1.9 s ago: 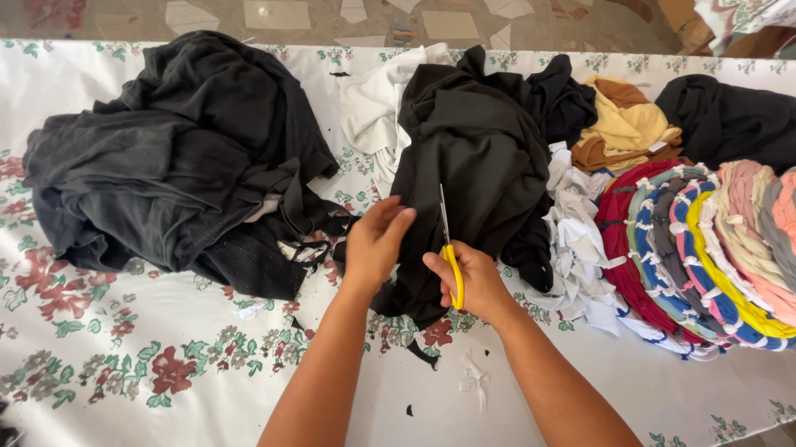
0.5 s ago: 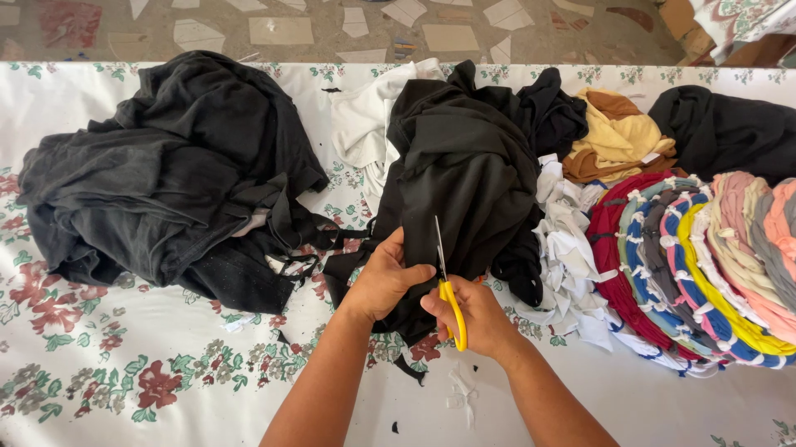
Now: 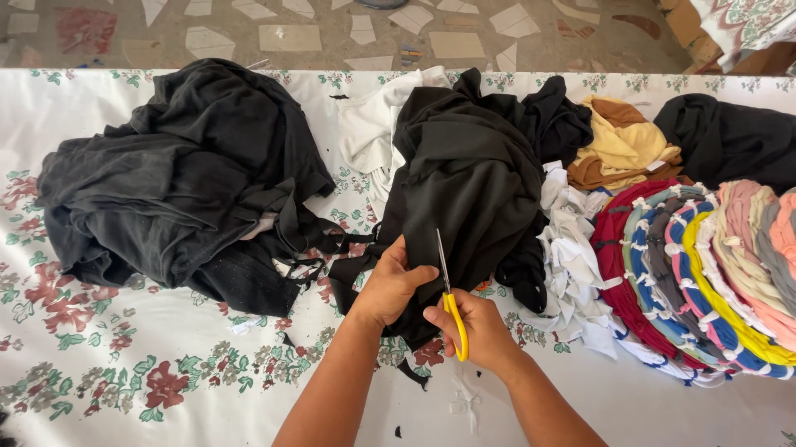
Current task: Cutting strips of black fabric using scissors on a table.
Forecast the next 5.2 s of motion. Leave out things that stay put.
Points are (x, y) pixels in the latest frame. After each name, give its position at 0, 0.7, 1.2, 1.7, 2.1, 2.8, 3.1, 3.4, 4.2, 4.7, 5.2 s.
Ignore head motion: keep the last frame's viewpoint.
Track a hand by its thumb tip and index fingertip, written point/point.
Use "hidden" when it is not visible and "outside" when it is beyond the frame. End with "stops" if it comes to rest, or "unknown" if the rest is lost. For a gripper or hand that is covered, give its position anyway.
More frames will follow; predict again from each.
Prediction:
yellow-handled scissors: (448, 294) (451, 288) (450, 291) (449, 288) (453, 296) (455, 298) (455, 298) (454, 288) (436, 295) (433, 301) (433, 301)
left hand: (434, 271)/(437, 234) (438, 282)/(438, 242) (435, 287)/(435, 238) (439, 279)/(437, 232) (437, 259)/(445, 246) (443, 278)/(442, 231) (445, 277)/(433, 214) (446, 282)/(435, 224) (417, 258)/(423, 228) (412, 274)/(415, 256) (416, 280)/(420, 255)

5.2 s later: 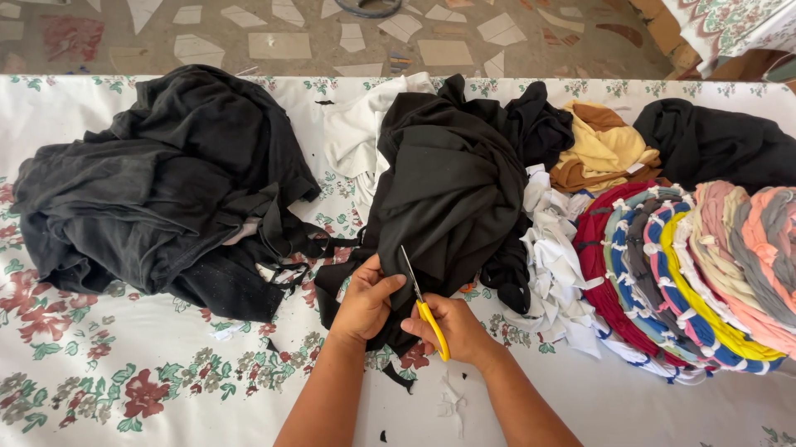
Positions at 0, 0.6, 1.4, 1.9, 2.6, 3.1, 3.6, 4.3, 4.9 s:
yellow-handled scissors: (420, 302) (429, 305) (444, 305) (467, 266) (375, 188) (392, 220) (430, 321) (413, 313) (412, 317)
left hand: (403, 282)/(406, 257) (403, 194)/(406, 194) (359, 197)/(382, 197) (382, 258)/(381, 240) (387, 276)/(386, 260) (364, 264)/(382, 262) (365, 258)/(387, 256) (388, 285)/(397, 266) (396, 284)/(396, 263)
right hand: (404, 323)/(417, 327) (414, 328)/(423, 330) (431, 333)/(438, 324) (445, 293)/(451, 267) (379, 194)/(376, 175) (373, 251)/(386, 209) (422, 353)/(433, 345) (395, 334)/(408, 334) (392, 337)/(411, 344)

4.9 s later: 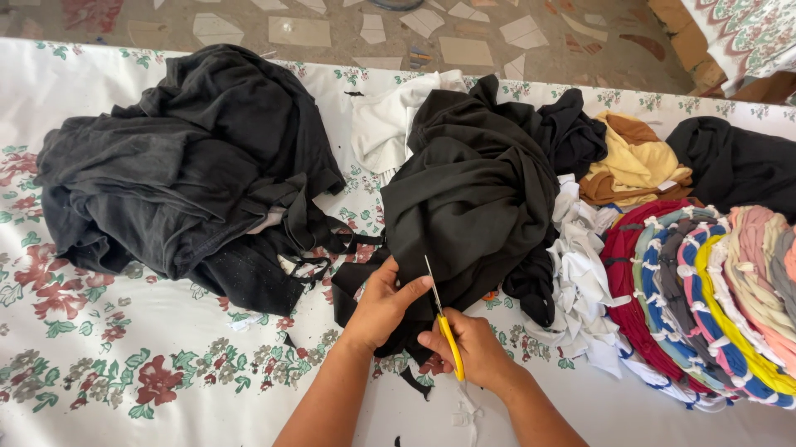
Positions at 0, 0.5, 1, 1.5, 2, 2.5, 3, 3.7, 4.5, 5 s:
yellow-handled scissors: (442, 317) (442, 317) (439, 314) (439, 310) (441, 309) (436, 303) (438, 300) (438, 311) (425, 294) (429, 290)
left hand: (427, 282)/(428, 261) (425, 288)/(422, 248) (424, 291)/(419, 244) (421, 293)/(413, 241) (425, 288)/(416, 243) (424, 283)/(418, 254) (428, 296)/(423, 255) (408, 247)/(412, 248) (412, 263)/(407, 236) (415, 262)/(409, 233)
right hand: (421, 336)/(438, 344) (422, 336)/(438, 344) (420, 336)/(436, 342) (419, 331)/(437, 338) (421, 330)/(438, 334) (418, 327)/(425, 320) (419, 322)/(427, 321) (420, 331)/(435, 338) (406, 312)/(421, 318) (408, 308)/(425, 317)

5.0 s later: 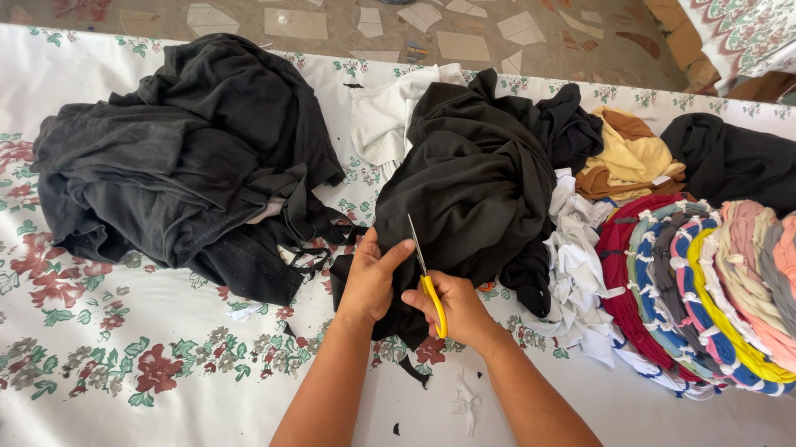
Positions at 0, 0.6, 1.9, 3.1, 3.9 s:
yellow-handled scissors: (425, 276) (430, 269) (438, 276) (531, 202) (502, 145)
smooth black fabric: (465, 192) (470, 192) (478, 189) (445, 202) (453, 208)
left hand: (412, 248)/(407, 219) (417, 241)/(414, 212) (424, 240)/(424, 243) (355, 252)/(357, 241) (436, 271)/(428, 267)
right hand: (405, 293)/(421, 302) (408, 284)/(424, 295) (416, 294)/(437, 297) (493, 219)/(536, 188) (474, 175)/(513, 124)

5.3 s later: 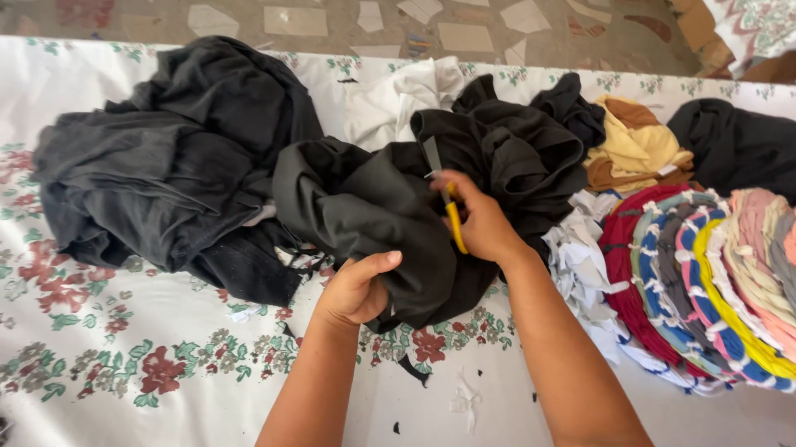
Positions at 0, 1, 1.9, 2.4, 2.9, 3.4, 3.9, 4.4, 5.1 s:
yellow-handled scissors: (445, 194) (452, 278) (414, 273) (419, 273) (419, 282) (421, 281) (420, 283) (418, 289) (416, 297)
left hand: (396, 251)/(411, 234) (385, 211)/(396, 209) (391, 249)/(391, 222) (396, 256)/(374, 235) (399, 270)/(397, 233) (403, 259)/(388, 241) (402, 263)/(389, 250) (399, 269)/(404, 233) (397, 288)/(396, 246)
right hand: (441, 220)/(442, 173) (440, 308)/(452, 261) (397, 304)/(399, 288) (399, 302)/(413, 292) (400, 312)/(413, 301) (401, 307)/(415, 301) (401, 310)/(416, 303) (401, 317)/(415, 309) (403, 329)/(415, 318)

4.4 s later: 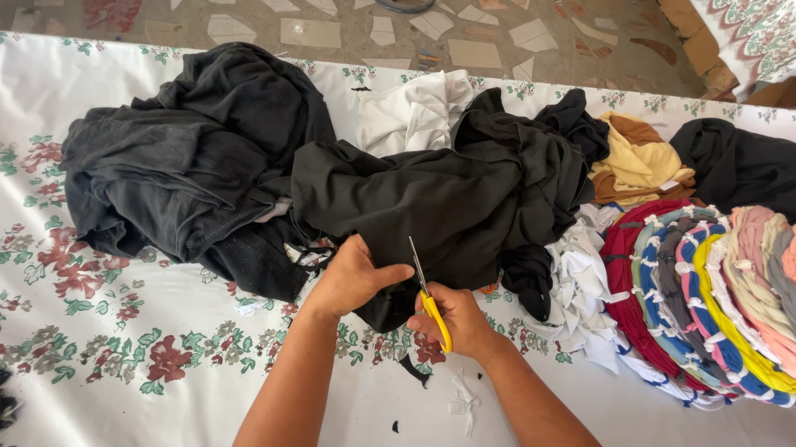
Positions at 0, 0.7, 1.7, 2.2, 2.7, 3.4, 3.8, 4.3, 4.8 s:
left hand: (409, 272)/(414, 238) (405, 291)/(406, 250) (405, 275)/(393, 253) (406, 277)/(401, 246) (403, 278)/(398, 240) (399, 277)/(392, 238) (396, 270)/(394, 245) (391, 267)/(390, 250) (387, 261)/(387, 247)

